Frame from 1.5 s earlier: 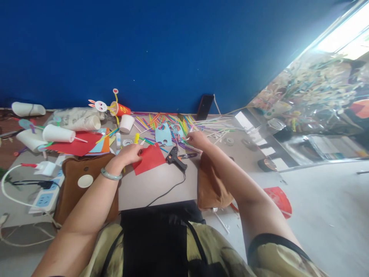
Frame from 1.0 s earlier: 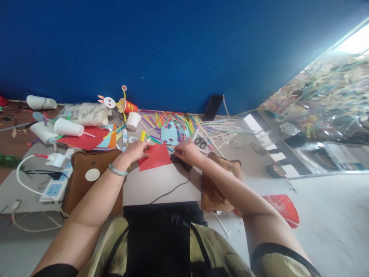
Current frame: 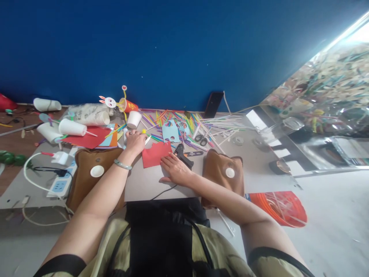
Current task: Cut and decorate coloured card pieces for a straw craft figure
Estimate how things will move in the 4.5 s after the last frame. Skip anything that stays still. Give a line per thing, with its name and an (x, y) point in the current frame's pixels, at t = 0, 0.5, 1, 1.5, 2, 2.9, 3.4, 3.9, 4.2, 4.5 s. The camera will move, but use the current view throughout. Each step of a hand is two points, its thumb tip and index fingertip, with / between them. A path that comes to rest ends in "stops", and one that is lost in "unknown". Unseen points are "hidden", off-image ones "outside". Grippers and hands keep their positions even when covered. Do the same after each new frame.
yellow glue stick with white end: (144, 132) (149, 133) (150, 133) (157, 138) (163, 139) (168, 142) (164, 151) stops
left hand: (144, 137)/(148, 139) (147, 135)/(149, 128) (152, 136)/(152, 131) (157, 141)/(153, 136) (162, 146)/(158, 142) (157, 147)/(158, 146) (156, 162)/(158, 152) (154, 159)/(155, 150) (154, 158)/(155, 150) (155, 152)/(154, 149)
right hand: (159, 181)/(160, 163) (157, 179)/(158, 163) (157, 174)/(157, 162) (162, 146)/(163, 141) (163, 139)/(164, 140) (166, 143)/(167, 144) (164, 153)/(165, 153) stops

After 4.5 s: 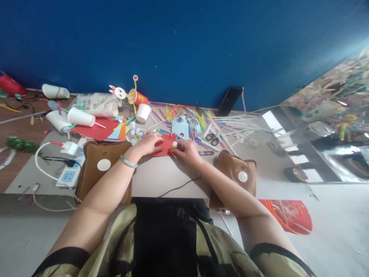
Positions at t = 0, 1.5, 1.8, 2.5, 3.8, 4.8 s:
white pen: (208, 129) (208, 129) (208, 129) (208, 129) hidden (222, 119)
left hand: (163, 148)/(163, 145) (171, 151)/(170, 150) (176, 154)/(174, 147) (178, 150)/(175, 149) stops
right hand: (173, 149)/(173, 149) (174, 150)/(176, 151) (174, 150)/(174, 147) (179, 152)/(178, 143) (208, 133)/(205, 133) (215, 123)/(215, 123)

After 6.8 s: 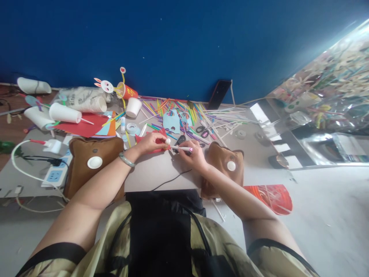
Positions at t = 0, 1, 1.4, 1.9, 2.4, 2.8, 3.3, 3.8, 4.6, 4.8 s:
yellow glue stick with white end: (167, 144) (162, 143) (161, 145) (161, 149) stops
white pen: (183, 148) (177, 149) (177, 150) (180, 154) (173, 167) (161, 167) (159, 165) (160, 167) (173, 161) (180, 144)
left hand: (170, 146)/(168, 145) (165, 144)/(162, 145) (163, 147)/(160, 147) (164, 152)/(161, 150) stops
right hand: (179, 148)/(179, 149) (176, 157)/(170, 153) (176, 158)/(170, 154) (179, 161)/(172, 152) (172, 169)/(169, 167) (161, 172)/(160, 169) (157, 169)/(158, 166) (159, 170)/(162, 171) (172, 160)/(170, 161) (177, 143)/(178, 145)

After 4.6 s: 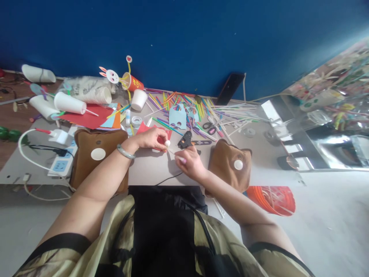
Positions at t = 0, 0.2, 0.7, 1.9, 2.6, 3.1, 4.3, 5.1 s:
white pen: (178, 157) (186, 140) (174, 131) (169, 126) (174, 131) (182, 137) (180, 157) (179, 150)
left hand: (167, 150)/(166, 146) (167, 148)/(166, 146) (166, 149)/(165, 145) (167, 148)/(165, 145) (166, 149)/(167, 146) (168, 149)/(165, 145) (168, 150)/(166, 145) (163, 139)/(163, 137)
right hand: (177, 156)/(176, 156) (184, 138)/(184, 141) (168, 131)/(173, 137) (166, 132)/(167, 137) (169, 132)/(173, 137) (175, 137)/(178, 139) (178, 157)/(177, 157) (180, 162)/(170, 157)

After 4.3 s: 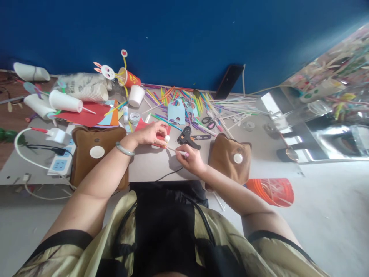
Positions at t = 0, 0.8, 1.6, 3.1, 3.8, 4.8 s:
yellow glue stick with white end: (166, 141) (163, 134) (163, 133) (165, 136) stops
white pen: (180, 152) (179, 145) (179, 145) (172, 155) (168, 154) (170, 153)
left hand: (167, 146)/(165, 141) (162, 135)/(162, 133) (164, 135)/(163, 134) (166, 139)/(165, 136) stops
right hand: (177, 153)/(176, 153) (180, 158)/(170, 153) (179, 157)/(170, 153) (171, 155)/(167, 154) (168, 152)/(164, 152) (173, 154)/(170, 155)

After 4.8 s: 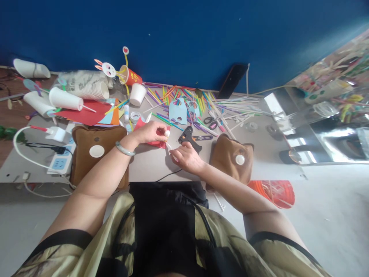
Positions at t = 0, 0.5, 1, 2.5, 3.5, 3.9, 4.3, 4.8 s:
yellow glue stick with white end: (166, 136) (166, 137) (166, 136) (166, 136) (166, 135) (166, 135) (163, 128) (157, 120)
white pen: (171, 153) (180, 146) (176, 119) (169, 116) (183, 134) (187, 134) (213, 137) (252, 132)
left hand: (167, 139)/(165, 137) (168, 139)/(166, 135) (167, 139)/(166, 135) (167, 140)/(165, 136) (169, 140)/(165, 136) (168, 139)/(166, 135) (165, 129)/(163, 128) (160, 117)/(158, 118)
right hand: (174, 154)/(171, 155) (179, 145)/(177, 145) (171, 116)/(175, 123) (162, 118)/(170, 126) (177, 131)/(180, 136) (181, 131)/(184, 136) (209, 133)/(211, 137) (249, 139)/(250, 133)

